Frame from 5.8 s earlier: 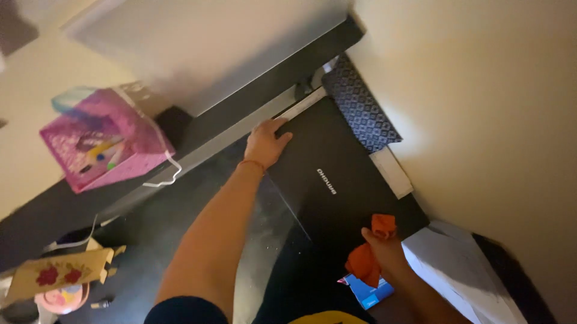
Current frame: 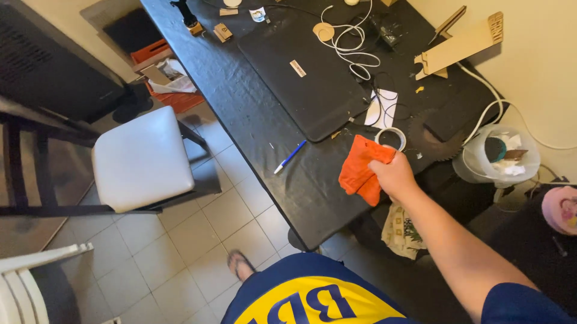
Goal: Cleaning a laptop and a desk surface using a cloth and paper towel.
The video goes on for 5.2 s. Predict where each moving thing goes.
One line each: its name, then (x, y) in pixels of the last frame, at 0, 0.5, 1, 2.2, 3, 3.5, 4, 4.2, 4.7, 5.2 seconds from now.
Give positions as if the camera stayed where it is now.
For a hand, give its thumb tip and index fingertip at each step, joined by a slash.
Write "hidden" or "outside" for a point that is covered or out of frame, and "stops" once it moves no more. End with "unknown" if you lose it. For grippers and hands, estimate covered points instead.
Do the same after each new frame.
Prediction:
orange cloth: (362, 169) (276, 188) (310, 208) (279, 135) (272, 140) (235, 181) (236, 202) (237, 197) (234, 189) (240, 184)
blue and white pen: (290, 157) (284, 148) (331, 172) (338, 182) stops
black rounded tray with sticker: (302, 74) (302, 74) (302, 74) (296, 81) (289, 74) (260, 102) (259, 118) stops
right hand: (372, 166)/(372, 161) (270, 169)/(270, 157) (316, 187)/(316, 189) (304, 111)/(318, 123) (295, 121)/(310, 128) (264, 161)/(281, 168) (265, 180)/(283, 186) (263, 175)/(281, 181) (258, 166)/(276, 175) (263, 165)/(281, 173)

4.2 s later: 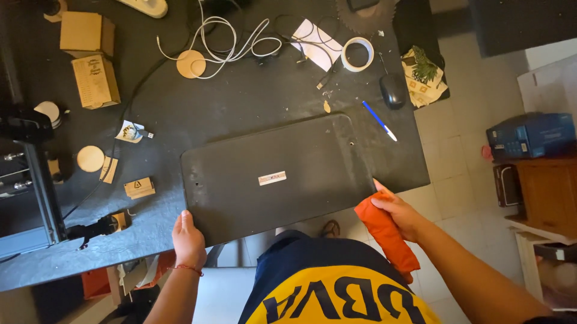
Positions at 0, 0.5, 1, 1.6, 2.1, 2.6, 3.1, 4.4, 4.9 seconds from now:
orange cloth: (386, 235) (376, 235) (370, 227) (398, 228) (493, 245) hidden hidden (347, 134) (338, 136)
left hand: (183, 213)/(189, 211) (186, 211)/(183, 205) (199, 209)/(190, 206) (277, 138)/(281, 125) (326, 107)/(328, 104) (425, 16)/(422, 23) (396, 136)/(396, 133) (234, 297)/(231, 292) (234, 297)/(232, 291)
right hand: (374, 199)/(373, 181) (361, 201)/(364, 184) (357, 194)/(361, 177) (381, 201)/(384, 175) (480, 213)/(470, 198) unknown

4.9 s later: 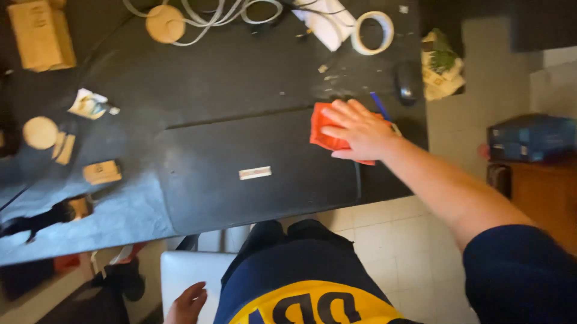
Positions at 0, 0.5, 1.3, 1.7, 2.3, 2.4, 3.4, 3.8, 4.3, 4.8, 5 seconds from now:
orange cloth: (335, 131) (257, 142) (213, 216) (328, 202) (234, 222) (199, 215) (346, 171) (346, 156) (337, 169) (322, 179) (308, 163)
left hand: (206, 294)/(205, 286) (201, 322)/(204, 316) (198, 314)/(202, 309) (210, 289)/(214, 284) (207, 304)/(210, 297) (198, 318)/(202, 312) (207, 294)/(208, 289) (209, 282)/(211, 275) (197, 308)/(200, 304) (200, 288)/(201, 282) (202, 297)/(204, 292)
right hand: (333, 157)/(321, 131) (244, 176)/(219, 152) (206, 236)/(170, 232) (333, 215)/(301, 219) (230, 231)/(202, 237) (187, 228)/(162, 224) (349, 169)/(346, 157) (348, 151)/(347, 132) (322, 176)/(319, 167) (300, 202)/(304, 188) (290, 175)/(294, 144)

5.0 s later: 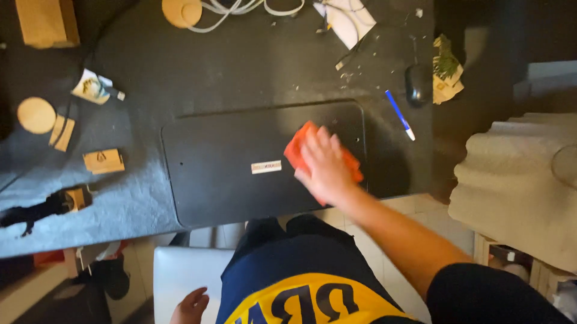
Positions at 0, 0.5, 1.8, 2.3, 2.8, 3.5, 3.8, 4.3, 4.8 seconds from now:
orange cloth: (317, 160) (345, 177) (330, 143) (316, 95) (316, 95) (317, 82) (250, 58) (206, 65) (206, 65)
white cloth with brown and green pattern: (446, 71) (446, 71) (446, 71) (446, 71) (437, 62) (501, 71) (510, 101) (362, 173) (347, 160)
left hand: (205, 292)/(205, 288) (210, 285)/(211, 278) unknown
right hand: (302, 171)/(309, 140) (333, 189)/(333, 171) (340, 137)/(344, 124) (457, 74)/(472, 55) (428, 82)/(436, 56) (503, 84)/(519, 69) (513, 119)/(534, 101) (374, 181)/(375, 165) (329, 170)/(337, 133)

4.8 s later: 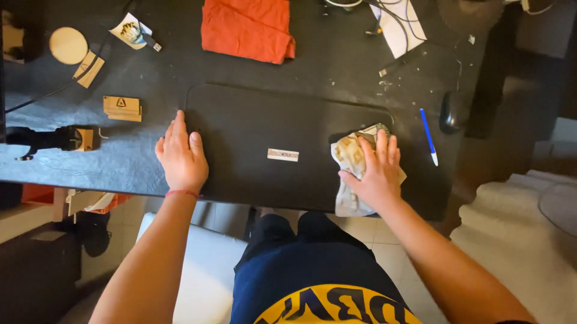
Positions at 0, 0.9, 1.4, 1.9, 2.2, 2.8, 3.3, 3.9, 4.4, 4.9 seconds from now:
white cloth with brown and green pattern: (362, 169) (220, 126) (343, 149) (255, 132) (212, 127) (219, 195) (212, 132) (285, 127) (208, 189) (303, 209)
left hand: (193, 133)/(180, 112) (183, 149)/(151, 118) (182, 150)/(153, 116) (154, 152)/(129, 116) (122, 158)/(118, 125) (108, 127)/(151, 102) (109, 129)/(150, 105) (109, 128)/(151, 106) (148, 120)/(161, 105) (138, 120)/(166, 109)
right hand: (342, 175)/(359, 140) (215, 148)/(173, 119) (334, 166)/(313, 133) (249, 153)/(219, 117) (201, 150)/(174, 110) (225, 215)/(189, 202) (204, 140)/(179, 113) (275, 129)/(258, 102) (206, 199)/(180, 188) (301, 222)/(273, 209)

